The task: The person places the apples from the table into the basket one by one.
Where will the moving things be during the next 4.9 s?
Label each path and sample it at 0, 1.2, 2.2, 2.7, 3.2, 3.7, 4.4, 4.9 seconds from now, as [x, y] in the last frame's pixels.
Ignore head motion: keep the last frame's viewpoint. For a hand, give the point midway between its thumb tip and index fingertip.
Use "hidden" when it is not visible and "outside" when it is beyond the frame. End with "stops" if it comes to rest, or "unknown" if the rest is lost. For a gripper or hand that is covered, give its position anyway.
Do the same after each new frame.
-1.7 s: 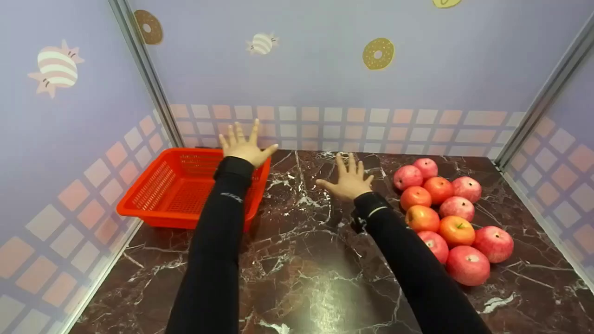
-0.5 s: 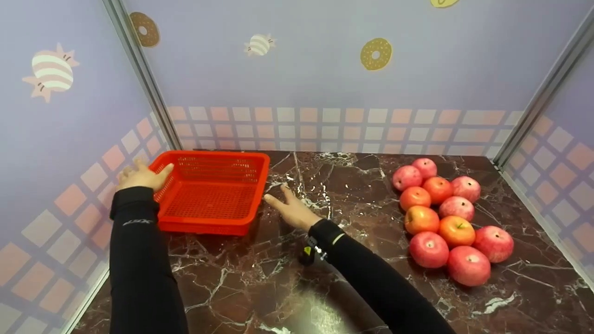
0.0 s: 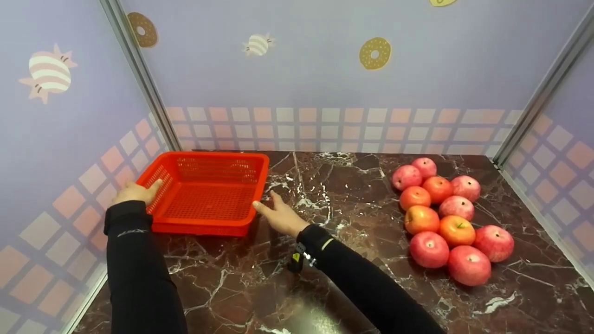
red plastic basket: [200, 193] [202, 193] [223, 195] [238, 195] [263, 196] [292, 198] [326, 202] [333, 207]
left hand: [142, 179] [139, 185] [149, 187] [168, 190] [197, 195] [227, 193] [261, 196] [267, 201]
right hand: [262, 193] [249, 200] [271, 200] [293, 200] [322, 200] [354, 198] [386, 197] [395, 203]

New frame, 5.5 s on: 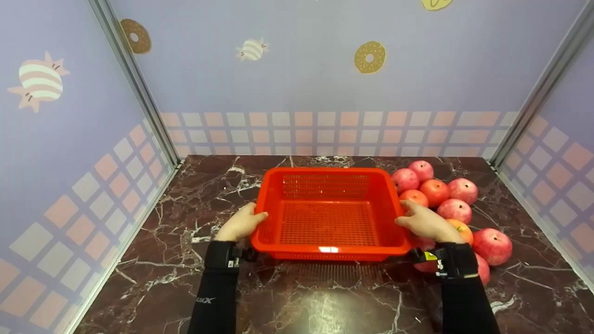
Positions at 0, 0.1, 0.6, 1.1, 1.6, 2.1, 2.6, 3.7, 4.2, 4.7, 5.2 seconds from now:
right hand: [392, 208] [393, 208] [392, 208] [392, 208] [392, 208] [390, 209] [405, 202] [409, 244] [392, 254] unknown

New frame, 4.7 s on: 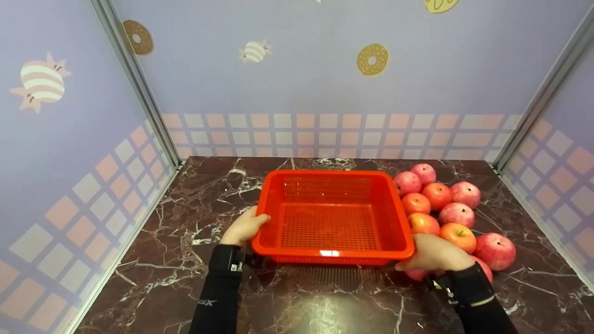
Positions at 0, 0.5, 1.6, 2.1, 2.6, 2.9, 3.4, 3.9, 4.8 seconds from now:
pink-red apple: [425, 258] [428, 254] [426, 222] [396, 224] [387, 230] [383, 233] [381, 235] [380, 236] [367, 234]

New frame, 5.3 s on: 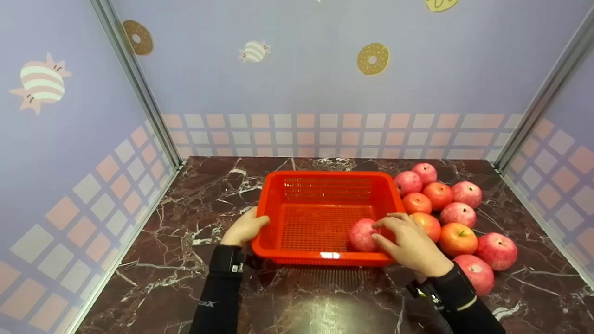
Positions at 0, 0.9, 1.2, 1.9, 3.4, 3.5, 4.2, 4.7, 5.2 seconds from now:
right hand: [369, 228] [380, 219] [398, 210] [414, 208] [405, 221] [405, 222] [400, 224] stops

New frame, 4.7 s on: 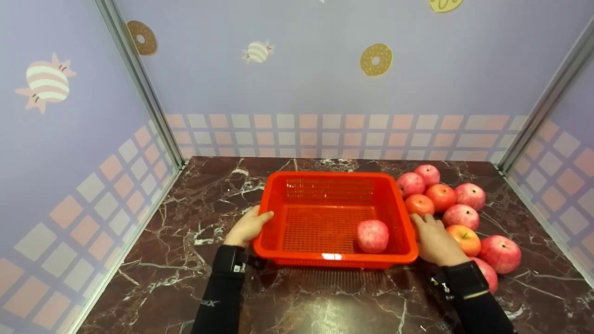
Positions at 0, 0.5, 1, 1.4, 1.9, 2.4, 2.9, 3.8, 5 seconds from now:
orange-yellow apple: [425, 231] [425, 230] [427, 229] [429, 225] [436, 218] [430, 216] [412, 222] [388, 235] [370, 240]
right hand: [402, 225] [403, 224] [406, 223] [411, 218] [419, 211] [415, 208] [398, 214] [371, 228] [369, 236]

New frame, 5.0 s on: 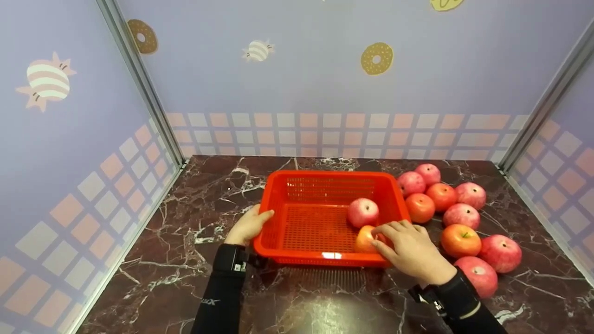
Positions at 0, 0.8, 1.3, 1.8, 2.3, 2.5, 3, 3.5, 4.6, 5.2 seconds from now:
pink-red apple: [476, 277] [476, 277] [476, 277] [476, 277] [476, 277] [476, 277] [471, 276] [470, 278] [468, 278] [463, 257]
right hand: [369, 235] [370, 234] [376, 228] [399, 218] [434, 234] [448, 248] [452, 264] [450, 271] [445, 274] [440, 251]

